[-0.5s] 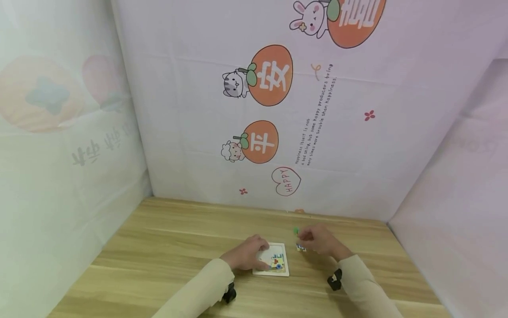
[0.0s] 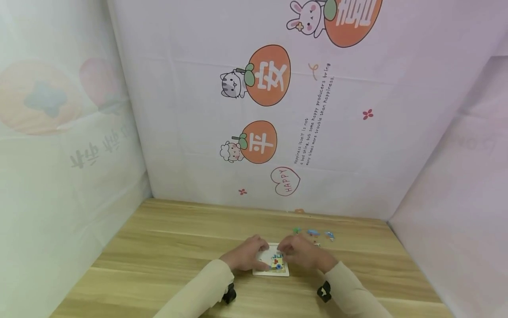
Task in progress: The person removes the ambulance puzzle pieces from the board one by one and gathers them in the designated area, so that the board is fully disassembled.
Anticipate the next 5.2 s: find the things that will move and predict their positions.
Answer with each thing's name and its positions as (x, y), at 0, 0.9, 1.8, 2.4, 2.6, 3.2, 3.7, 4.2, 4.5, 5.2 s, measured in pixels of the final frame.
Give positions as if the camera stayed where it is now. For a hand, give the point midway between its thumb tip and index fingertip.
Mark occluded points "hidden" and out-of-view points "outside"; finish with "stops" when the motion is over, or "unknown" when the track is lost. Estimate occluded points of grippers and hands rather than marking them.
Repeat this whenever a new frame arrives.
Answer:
white, teal and red edge puzzle piece: (277, 258) (277, 257) (276, 257) (286, 257) (296, 258) (338, 247) (335, 247) stops
right hand: (286, 255) (285, 258) (283, 254) (293, 254) (303, 254) (343, 245) (344, 245) (338, 245) (337, 245) (302, 247)

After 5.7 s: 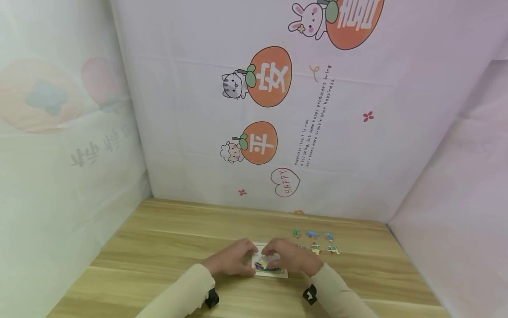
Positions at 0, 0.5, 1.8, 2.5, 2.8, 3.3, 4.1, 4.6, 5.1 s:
blue and yellow corner puzzle piece: (260, 265) (261, 265) (270, 262) (305, 265) (306, 265) (305, 265) hidden hidden hidden
right hand: (269, 262) (267, 265) (276, 256) (310, 259) (310, 258) (308, 259) (283, 265) (278, 268) (278, 269)

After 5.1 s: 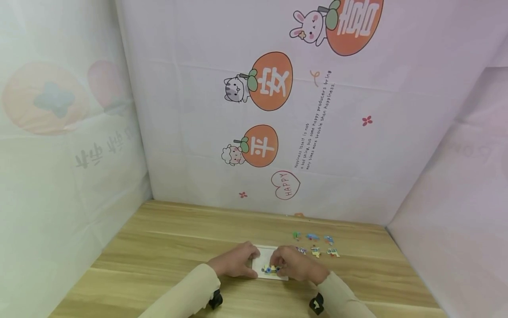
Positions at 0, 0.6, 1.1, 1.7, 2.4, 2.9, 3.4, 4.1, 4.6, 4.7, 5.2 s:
edge puzzle piece with blue wheel: (269, 270) (271, 269) (288, 267) (322, 258) (321, 267) stops
right hand: (279, 272) (278, 265) (297, 263) (330, 256) (328, 264) (325, 262) (303, 261) (283, 271) (283, 270) (284, 267) (285, 263)

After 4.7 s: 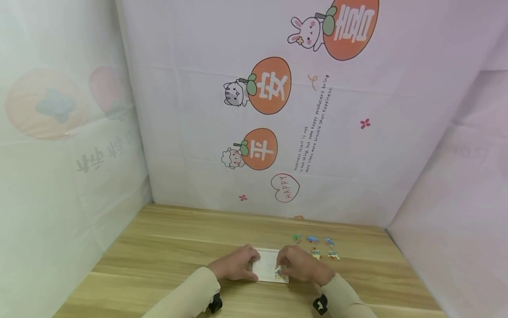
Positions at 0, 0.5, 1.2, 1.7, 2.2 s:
yellow corner puzzle piece with blue wheel: (280, 272) (279, 272) (302, 269) (327, 265) (339, 268)
right hand: (284, 270) (285, 265) (306, 263) (333, 258) (343, 262)

